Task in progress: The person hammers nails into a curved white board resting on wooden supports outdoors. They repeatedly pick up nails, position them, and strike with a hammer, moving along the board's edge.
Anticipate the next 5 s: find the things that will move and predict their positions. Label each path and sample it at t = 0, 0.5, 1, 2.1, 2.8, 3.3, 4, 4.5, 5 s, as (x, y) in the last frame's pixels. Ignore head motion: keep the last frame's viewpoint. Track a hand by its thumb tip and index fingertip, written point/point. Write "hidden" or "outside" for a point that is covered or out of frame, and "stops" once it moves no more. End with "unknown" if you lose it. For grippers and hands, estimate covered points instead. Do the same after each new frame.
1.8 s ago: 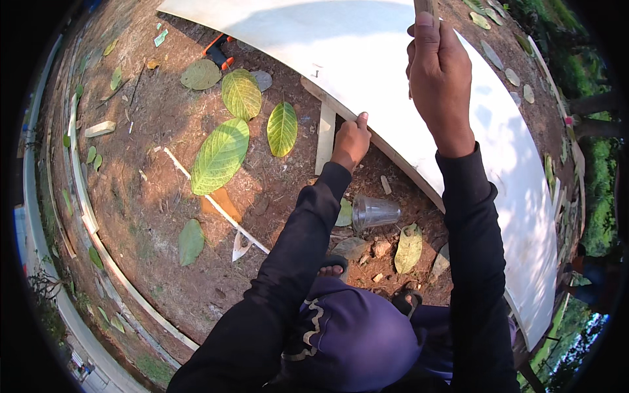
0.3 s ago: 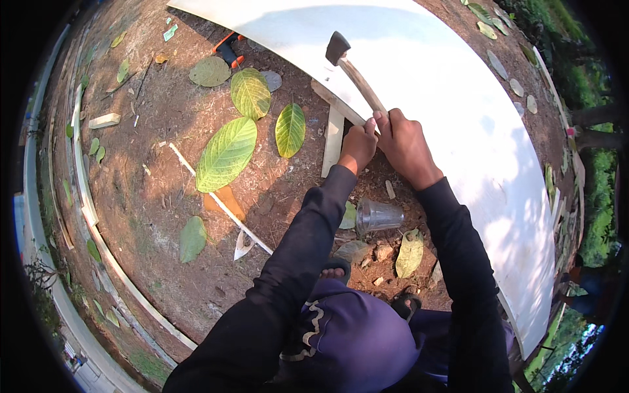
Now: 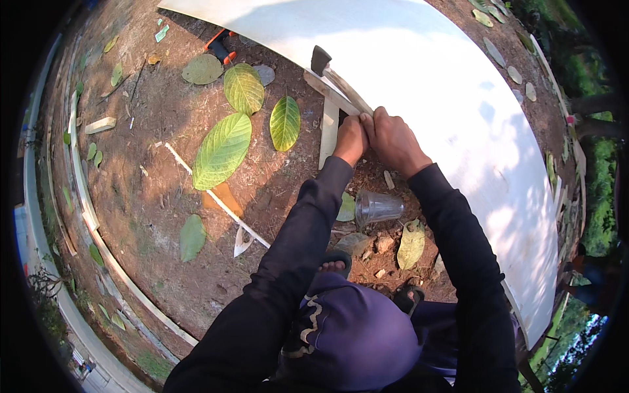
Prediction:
wooden-handled hatchet: (341, 85) (344, 78) (357, 34) (379, 156) (393, 174) (371, 186) (345, 244) stops
short wooden support block: (329, 133) (329, 133) (329, 133) (329, 133) (329, 133) (329, 133) (329, 133) (325, 130) (372, 172)
small metal nail: hidden hidden hidden (350, 189) (360, 212) (325, 199) hidden hidden hidden
left hand: (364, 108)/(368, 130) (359, 108)/(364, 129) (359, 108)/(365, 132) (344, 171)/(349, 162) (360, 216)/(362, 216) (329, 204)/(328, 205) (311, 149)/(301, 148) (329, 152)/(313, 146) (359, 189)/(351, 175)
right hand: (367, 103)/(381, 116) (367, 112)/(382, 120) (366, 89)/(379, 100) (359, 203)/(359, 195) (370, 215)/(370, 217) (364, 224)/(370, 226) (371, 222)/(377, 219) (470, 214)/(459, 209) (469, 215)/(459, 212)

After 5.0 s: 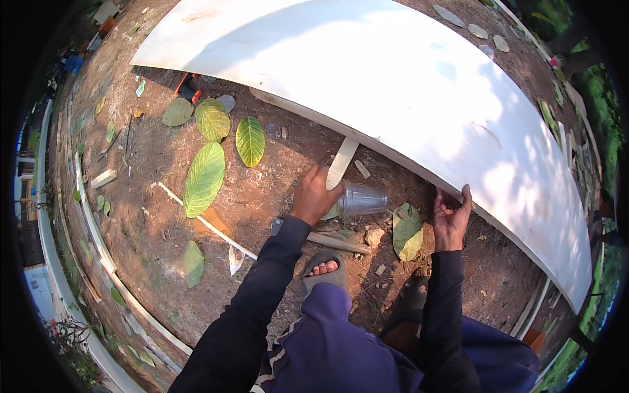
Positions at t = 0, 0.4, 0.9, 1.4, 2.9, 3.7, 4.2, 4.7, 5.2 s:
wooden-handled hatchet: (322, 239) (322, 239) (322, 239) (311, 235) (364, 109) (351, 86) (352, 80) (369, 64) (356, 96)
small metal nail: hidden hidden (300, 181) (309, 156) (325, 95) (324, 94) (323, 97) (324, 97) (320, 104)
left hand: (339, 186)/(329, 174) (340, 184)/(330, 168) (301, 180)/(305, 176) (312, 158)/(315, 155) (328, 101)/(323, 99) (324, 101)/(322, 97) (325, 102)/(323, 100) (326, 103)/(323, 100) (311, 88)/(307, 89)
right hand: (467, 186)/(457, 187) (468, 187)/(455, 188) (348, 235)/(356, 226) (345, 251)/(346, 241) (380, 163)/(389, 163) (374, 140)/(385, 146) (374, 135)/(388, 144) (379, 132)/(393, 143) (374, 151)/(387, 157)

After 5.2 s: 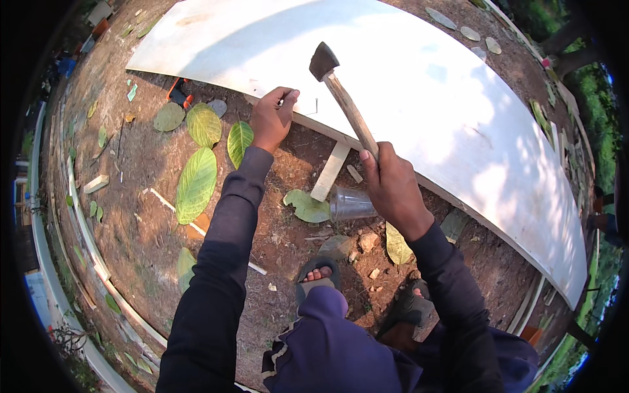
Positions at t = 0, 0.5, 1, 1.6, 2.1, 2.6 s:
wooden-handled hatchet: (346, 103) (415, 20) (427, 21) (458, 20) (501, 26) (524, 37)
left hand: (300, 93)/(296, 94) (282, 71)/(274, 76) stops
right hand: (365, 157)/(378, 162) (397, 110)/(396, 114) (401, 100)/(407, 102) (402, 86)/(403, 91) (421, 88)/(414, 92) (449, 82)/(432, 75)

